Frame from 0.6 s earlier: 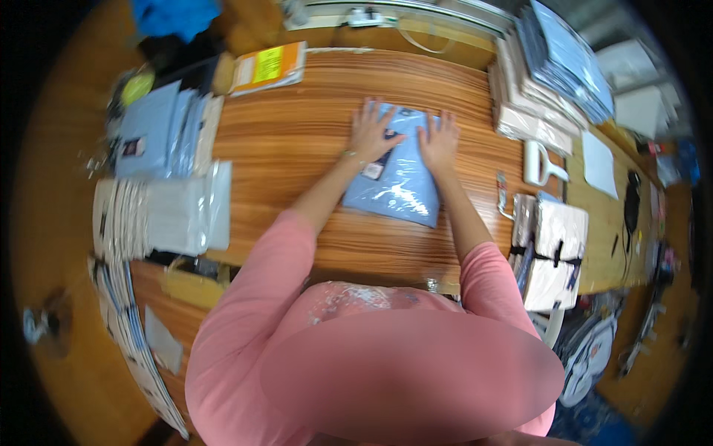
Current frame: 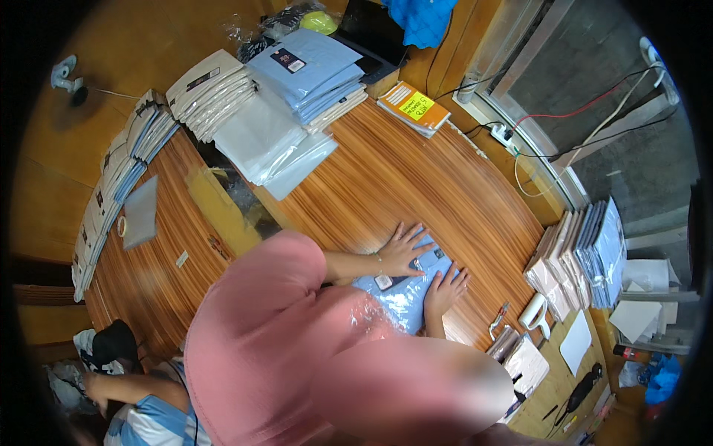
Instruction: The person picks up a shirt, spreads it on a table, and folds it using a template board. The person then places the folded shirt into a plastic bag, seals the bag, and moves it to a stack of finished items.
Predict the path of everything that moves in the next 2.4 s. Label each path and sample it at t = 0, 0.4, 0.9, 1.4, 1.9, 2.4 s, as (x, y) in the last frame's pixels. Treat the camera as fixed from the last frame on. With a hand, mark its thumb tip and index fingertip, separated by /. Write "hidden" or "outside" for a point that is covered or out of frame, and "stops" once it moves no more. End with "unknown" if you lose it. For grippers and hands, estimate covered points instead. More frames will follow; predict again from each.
blue folded shirt in plastic bag: (403, 284) (414, 277) (399, 246) (300, 43) (299, 50) (267, 92)
left hand: (422, 276)/(433, 245) (427, 240)/(426, 229) (363, 224)/(366, 207) (266, 55)/(261, 53) (273, 49)/(258, 49) (96, 341)/(56, 332)
right hand: (439, 272)/(457, 263) (468, 265)/(473, 261) (439, 267)/(443, 250) (414, 243)/(414, 234) (439, 305)/(442, 295) (411, 358)/(416, 347)

